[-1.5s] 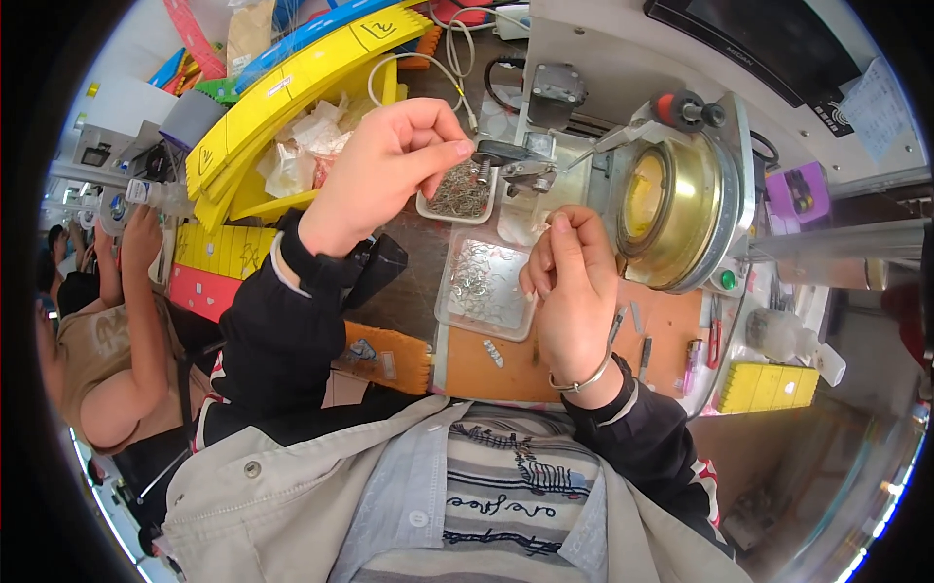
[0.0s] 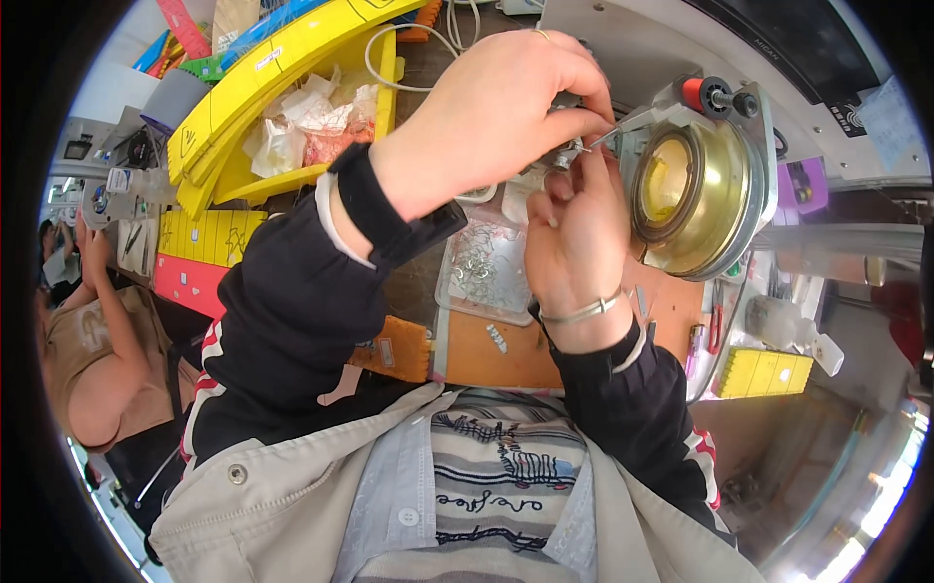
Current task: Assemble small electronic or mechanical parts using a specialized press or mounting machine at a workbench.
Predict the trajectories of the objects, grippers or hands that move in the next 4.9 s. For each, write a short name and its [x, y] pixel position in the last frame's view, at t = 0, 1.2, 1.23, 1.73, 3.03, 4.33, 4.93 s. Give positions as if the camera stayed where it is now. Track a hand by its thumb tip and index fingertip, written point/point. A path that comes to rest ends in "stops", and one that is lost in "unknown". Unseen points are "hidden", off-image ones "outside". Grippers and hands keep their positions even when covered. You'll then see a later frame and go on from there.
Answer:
thin brush with white tip: hidden hidden hidden hidden [591, 306] [554, 293] [554, 293]
left hand: [578, 121]/[590, 105] [565, 132]/[583, 114] [565, 130]/[581, 112] [558, 230]/[608, 202] [556, 219]/[572, 219] [535, 199]/[547, 204] [523, 194]/[540, 202]
right hand: [594, 142]/[584, 139] [586, 132]/[573, 129] [587, 135]/[572, 133] [587, 230]/[571, 240] [581, 305]/[574, 282] [584, 312]/[568, 276] [716, 294]/[730, 260]

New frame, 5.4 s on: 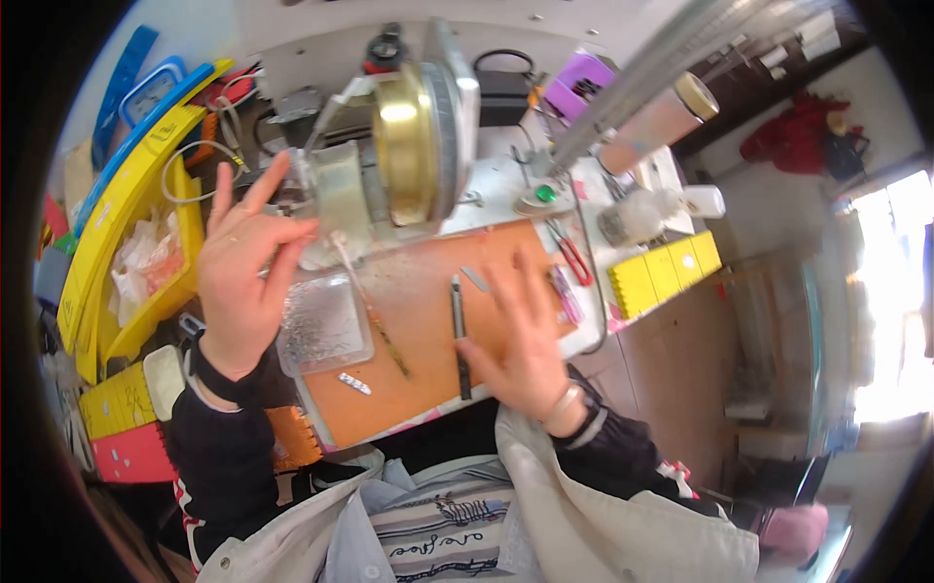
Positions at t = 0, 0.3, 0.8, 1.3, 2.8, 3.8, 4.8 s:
left hand: [295, 236]/[304, 233] [279, 223]/[291, 224] [278, 225]/[290, 226] [303, 237]/[312, 237] [313, 233]/[318, 234] [313, 244]/[323, 237] [319, 258]/[328, 245]
right hand: [469, 339]/[489, 267] [449, 337]/[467, 266] [453, 343]/[456, 291] [472, 511]/[423, 505] unknown

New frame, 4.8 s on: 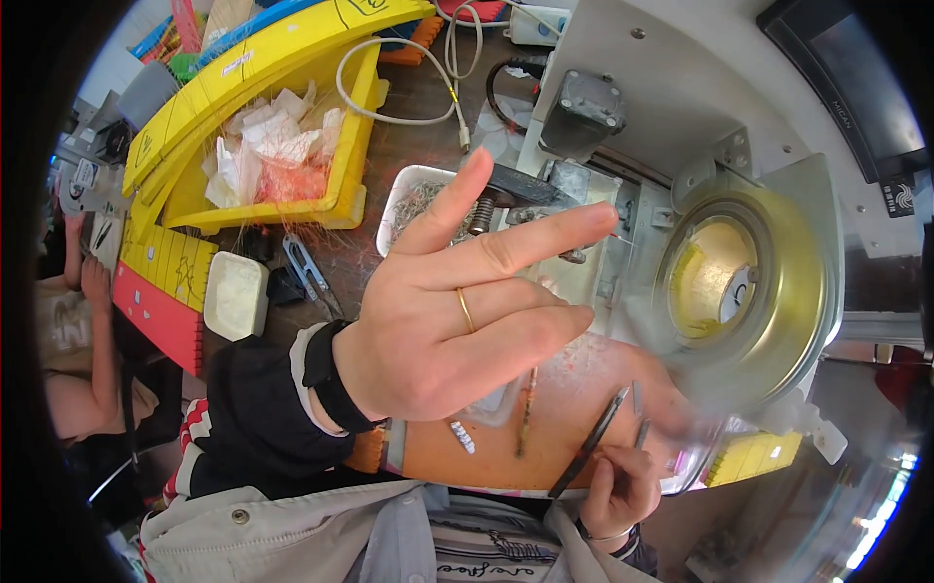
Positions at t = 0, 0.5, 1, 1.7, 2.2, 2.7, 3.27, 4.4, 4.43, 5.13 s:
black pen-shaped craft knife: [590, 442] [590, 442] [590, 442] [590, 442] [590, 442] [590, 442] [590, 442] [755, 492] [788, 504] [740, 372]
left hand: [524, 323]/[549, 321] [531, 316]/[554, 318] [532, 324]/[552, 323] [522, 269]/[547, 275] [530, 272]/[550, 281] [520, 261]/[548, 275] [531, 277]/[547, 293] [534, 299]/[556, 307] [539, 305]/[556, 314] [544, 360]/[583, 347]
right hand: [601, 457]/[607, 454] [602, 458]/[604, 454] [603, 459]/[604, 455] outside outside unknown

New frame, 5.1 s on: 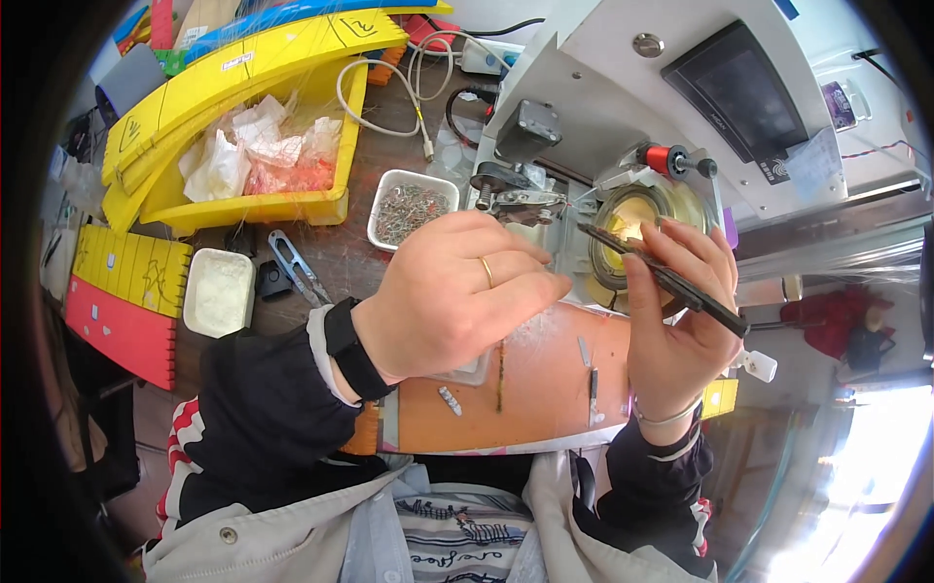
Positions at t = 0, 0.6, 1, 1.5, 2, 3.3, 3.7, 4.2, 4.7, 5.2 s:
black pen-shaped craft knife: [664, 277] [661, 270] [747, 322] [538, 373] stops
red-handled thread snips: [653, 360] [653, 360] [653, 360] [653, 360] [653, 360] [650, 355] [695, 371] [573, 305] [565, 269] [559, 261]
left hand: [525, 304]/[556, 284] [525, 315]/[557, 291] [528, 320]/[547, 309] [254, 103]/[273, 64] [150, 150]/[192, 114] [521, 159]/[538, 142] [506, 199]/[512, 179] [534, 200]/[523, 187] [558, 196]/[543, 197] [571, 168]/[552, 172]
right hand: [629, 261]/[646, 242] [621, 251]/[639, 235] [757, 338]/[767, 321] [567, 399]/[563, 374] [636, 389]/[652, 374] [649, 362]/[654, 355] [687, 381]/[682, 372] [596, 282]/[551, 344] [580, 253]/[556, 304] [571, 253]/[559, 305]

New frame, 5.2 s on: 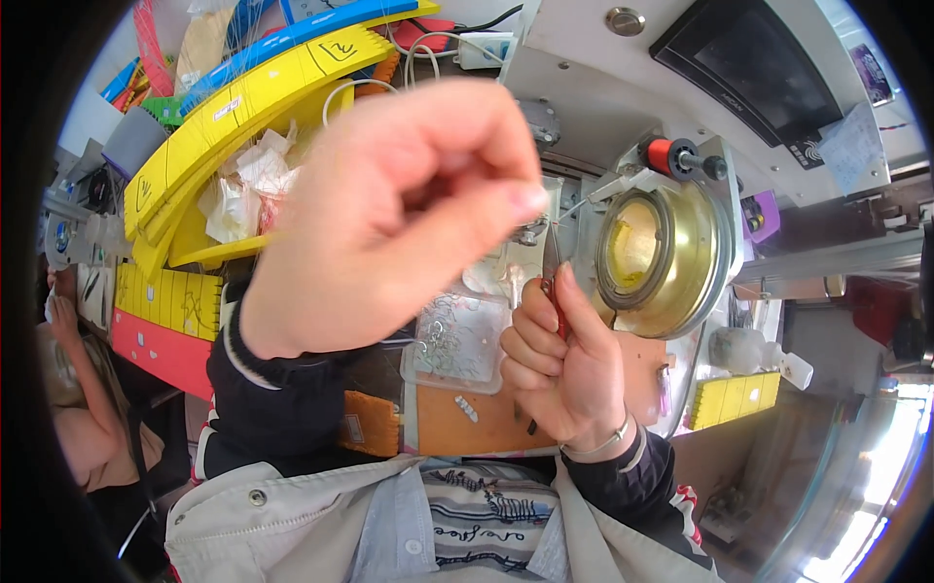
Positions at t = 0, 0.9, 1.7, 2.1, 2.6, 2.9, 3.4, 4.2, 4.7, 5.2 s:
red-handled thread snips: [555, 277] hidden [675, 368] stops
left hand: [526, 197]/[507, 203] [202, 207]/[195, 161] [162, 252]/[142, 225] [570, 324]/[577, 167] [135, 165]/[121, 128] unknown
right hand: [571, 265]/[557, 323] [677, 385]/[693, 361] [548, 237]/[527, 228] [547, 243]/[529, 224] [541, 251]/[533, 218] [548, 282]/[539, 243] [531, 322]/[506, 269] [518, 324]/[499, 285] [520, 325]/[504, 286] [526, 330]/[511, 289]

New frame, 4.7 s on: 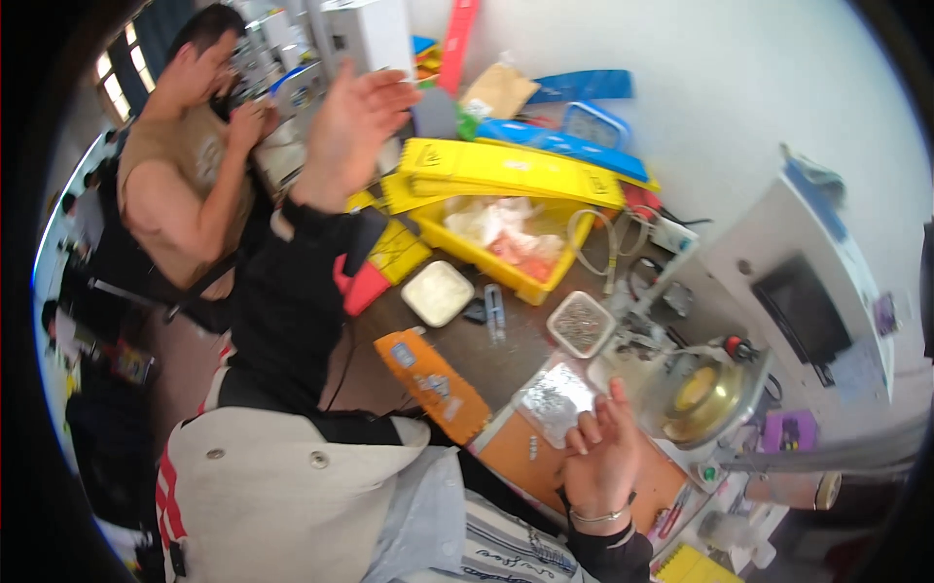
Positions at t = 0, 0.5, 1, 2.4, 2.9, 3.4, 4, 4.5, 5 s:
left hand: [347, 65]/[393, 74] [353, 20]/[390, 5] outside/[544, 4] [695, 281]/[683, 206] [595, 222]/[589, 233] [506, 42]/[503, 22] [541, 329]/[579, 321] [593, 149]/[600, 133] [523, 314]/[563, 295]

